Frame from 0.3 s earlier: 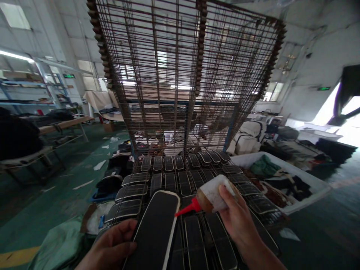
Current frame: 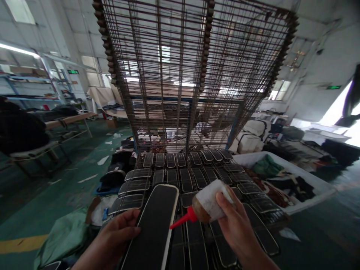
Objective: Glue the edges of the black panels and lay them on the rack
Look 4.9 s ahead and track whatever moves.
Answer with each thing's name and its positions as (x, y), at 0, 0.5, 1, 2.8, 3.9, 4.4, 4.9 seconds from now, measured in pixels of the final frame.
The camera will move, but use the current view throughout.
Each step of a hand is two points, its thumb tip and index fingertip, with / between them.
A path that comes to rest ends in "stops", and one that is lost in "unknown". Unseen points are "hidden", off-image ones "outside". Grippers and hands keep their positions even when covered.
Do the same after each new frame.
glue bottle with red nozzle: (210, 202) (200, 219) (199, 207) (175, 236) (214, 191) (216, 183) (216, 189)
black panel with pale edging: (154, 229) (143, 236) (137, 223) (162, 207) (157, 228) (158, 230) (159, 233)
left hand: (146, 228)/(146, 216) (140, 220)/(139, 212) (125, 216)/(122, 212) (165, 218)/(173, 215) (148, 248)/(158, 220) unknown
right hand: (219, 193)/(217, 186) (210, 209)/(207, 195) (208, 200)/(207, 187) (188, 220)/(178, 215) (223, 181)/(214, 175) (223, 176)/(221, 164) (224, 181)/(222, 175)

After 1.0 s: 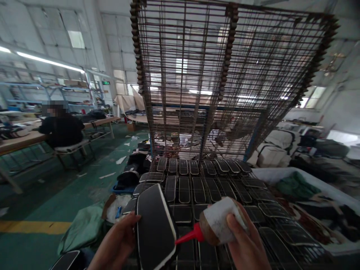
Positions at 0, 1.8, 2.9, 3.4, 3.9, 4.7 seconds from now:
glue bottle with red nozzle: (219, 222) (191, 249) (238, 207) (242, 199) (240, 205) (240, 255)
black panel with pale edging: (155, 227) (177, 215) (175, 237) (176, 239) (178, 242) (170, 259)
left hand: (144, 218)/(142, 213) (180, 227)/(188, 225) (167, 256)/(176, 228) unknown
right hand: (231, 217)/(228, 201) (206, 234)/(194, 227) (250, 197)/(237, 188) (250, 191)/(247, 178) (251, 197)/(247, 189) (255, 251)/(242, 222)

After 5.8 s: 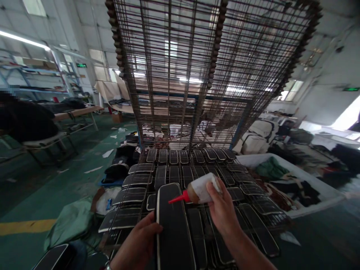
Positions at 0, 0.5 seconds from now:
glue bottle with red nozzle: (201, 190) (231, 193)
black panel with pale edging: (173, 227) (192, 220)
left hand: (166, 227)/(168, 210) (186, 222)/(188, 206)
right hand: (210, 184)/(210, 178) (237, 197)/(235, 178)

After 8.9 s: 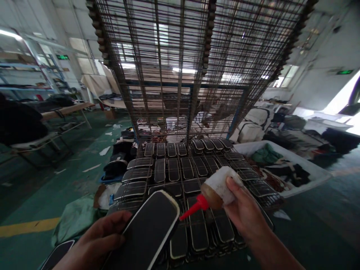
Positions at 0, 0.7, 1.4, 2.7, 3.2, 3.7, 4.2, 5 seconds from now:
glue bottle with red nozzle: (219, 189) (214, 198) (203, 222) (209, 208) (215, 198) (186, 223) (179, 222) (195, 205)
black panel with pale edging: (146, 235) (149, 237) (138, 246) (151, 202) (148, 203) (147, 191) (159, 197) (132, 242)
left hand: (128, 235)/(136, 219) (138, 240)/(143, 226) (134, 222)/(135, 214) (135, 205)/(131, 201) (133, 207)/(127, 205) (148, 205)/(142, 203) (166, 217)/(167, 213) (130, 245)/(142, 219)
right hand: (228, 178)/(223, 174) (222, 188)/(220, 182) (213, 215)/(210, 195) (222, 206)/(219, 187) (227, 199)/(227, 182) (198, 207)/(188, 205) (192, 205)/(184, 200) (202, 187)/(191, 185)

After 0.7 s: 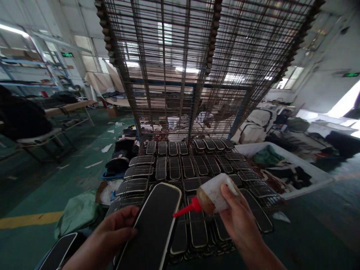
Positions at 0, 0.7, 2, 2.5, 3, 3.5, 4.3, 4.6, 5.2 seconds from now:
glue bottle with red nozzle: (215, 194) (204, 217) (210, 204) (216, 194) (187, 217) (181, 216) (196, 200) (216, 175) (218, 178)
black panel with pale edging: (152, 229) (141, 237) (153, 197) (151, 198) (149, 186) (161, 193) (136, 232) (143, 236) (151, 224)
left hand: (142, 231)/(146, 218) (138, 214)/(139, 207) (138, 199)/(134, 195) (136, 201)/(131, 198) (150, 200)/(144, 198) (167, 211)/(168, 208) (134, 235)/(145, 212) (138, 252)/(152, 221) (146, 236)/(158, 213)
right hand: (223, 185)/(221, 180) (214, 209)/(212, 191) (223, 201)/(220, 184) (227, 195)/(228, 179) (199, 203)/(189, 201) (193, 201)/(185, 196) (203, 183)/(192, 181) (225, 165)/(221, 156) (226, 171)/(226, 166)

